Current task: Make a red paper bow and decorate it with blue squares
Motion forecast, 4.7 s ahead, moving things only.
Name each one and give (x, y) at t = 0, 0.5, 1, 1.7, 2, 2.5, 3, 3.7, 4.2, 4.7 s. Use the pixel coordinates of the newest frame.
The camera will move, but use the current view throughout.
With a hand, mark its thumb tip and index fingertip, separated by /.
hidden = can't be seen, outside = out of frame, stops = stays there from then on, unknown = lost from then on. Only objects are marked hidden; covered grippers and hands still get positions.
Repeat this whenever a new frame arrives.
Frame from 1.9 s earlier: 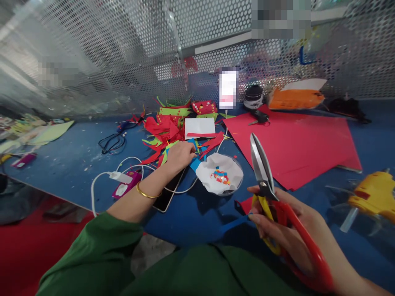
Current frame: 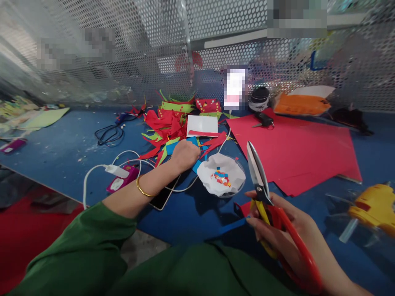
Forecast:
scissors with red and yellow handles: (265, 201) (264, 202) (267, 201) (266, 192) (262, 211) (257, 210) (256, 212) (256, 212) (260, 209) (256, 213)
small blue paper strip: hidden (200, 150) (218, 170) (223, 172) (220, 168) (222, 171) stops
left hand: (195, 155)/(194, 159) (196, 151)/(196, 156) (217, 167)/(213, 169) (224, 175)/(223, 185) (220, 169)/(220, 177) (221, 171)/(222, 179) (222, 174)/(221, 183) (220, 176)/(219, 184) (220, 173)/(218, 181) (221, 174)/(221, 180)
right hand: (245, 211)/(244, 196) (245, 211)/(243, 198) (246, 210)/(246, 196) (253, 205)/(248, 186) (250, 239)/(250, 215) (243, 225)/(246, 205) (243, 223)/(243, 214) (243, 220)/(245, 220) (244, 224)/(248, 211) (240, 231)/(244, 213)

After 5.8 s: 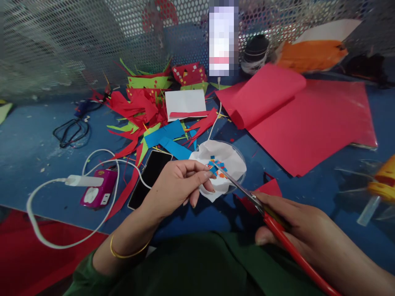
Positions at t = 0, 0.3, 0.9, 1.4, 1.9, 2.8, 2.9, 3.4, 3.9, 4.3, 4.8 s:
right hand: (248, 226)/(250, 218) (249, 233)/(249, 210) (247, 236)/(244, 206) (248, 231)/(246, 213) (250, 224)/(250, 217) (252, 225)/(253, 221) (251, 228)/(252, 216) (247, 233)/(246, 207) (248, 229)/(248, 214) stops

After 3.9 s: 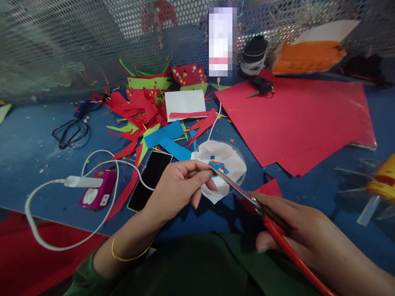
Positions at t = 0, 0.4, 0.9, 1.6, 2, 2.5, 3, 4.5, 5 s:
right hand: (249, 230)/(249, 215) (249, 228)/(250, 218) (250, 228)/(248, 217) (249, 240)/(250, 210) (248, 235)/(245, 208) (248, 229)/(247, 219) (250, 229)/(252, 220) (248, 238)/(253, 214) (248, 237)/(248, 215)

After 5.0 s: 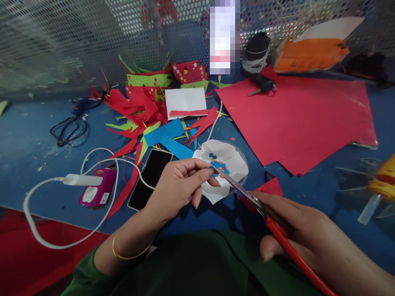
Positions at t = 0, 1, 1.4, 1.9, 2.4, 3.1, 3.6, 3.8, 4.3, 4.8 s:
scissors with red and yellow handles: (264, 210) (265, 211) (264, 211) (267, 210) (265, 209) (264, 211) (263, 210) (264, 211) (263, 212) (298, 199)
right hand: (250, 236)/(249, 213) (250, 228)/(254, 222) (251, 229)/(256, 225) (254, 232)/(255, 220) (254, 237)/(248, 208) (249, 229)/(252, 221) (251, 243)/(245, 205) (252, 238)/(245, 210) (249, 233)/(249, 217) (300, 232)/(267, 186)

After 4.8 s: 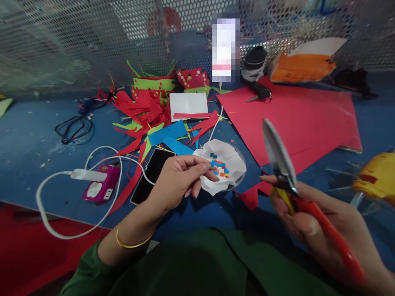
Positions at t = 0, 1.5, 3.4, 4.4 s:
scissors with red and yellow handles: (289, 191) (297, 147) (279, 152) (279, 152)
red paper bow piece: (254, 194) (254, 194) (267, 206) (244, 187)
yellow hot glue gun: (378, 178) (378, 178) hidden (340, 244)
left hand: (213, 164)/(212, 172) (226, 198)/(230, 183) (275, 206)/(269, 208) (251, 185)/(249, 179)
right hand: (290, 217)/(263, 182) (281, 147)/(281, 140) unknown

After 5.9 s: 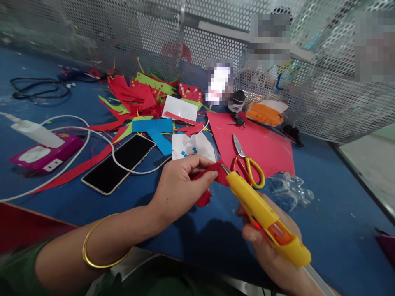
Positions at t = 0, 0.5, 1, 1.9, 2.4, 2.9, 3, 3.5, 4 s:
red paper bow piece: (211, 178) (211, 179) (211, 179) (211, 177) (211, 177) (213, 178) (214, 178) (204, 164) (170, 140)
yellow hot glue gun: (264, 214) (264, 215) (265, 214) (264, 214) (270, 220) (289, 190) (296, 173) (299, 182) (302, 175)
left hand: (218, 172)/(218, 171) (218, 172)/(218, 171) (217, 173)/(218, 171) (217, 170)/(217, 170) (216, 170)/(216, 169) (218, 172)/(218, 170) (221, 173)/(219, 170) (212, 155)/(206, 152) (177, 133)/(174, 132)
right hand: (241, 231)/(242, 217) (239, 228)/(243, 220) (239, 230)/(245, 221) (237, 225)/(245, 219) (246, 239)/(247, 224) (267, 191)/(259, 190) (276, 181)/(281, 179) (294, 190)/(296, 191) (292, 180)/(286, 174)

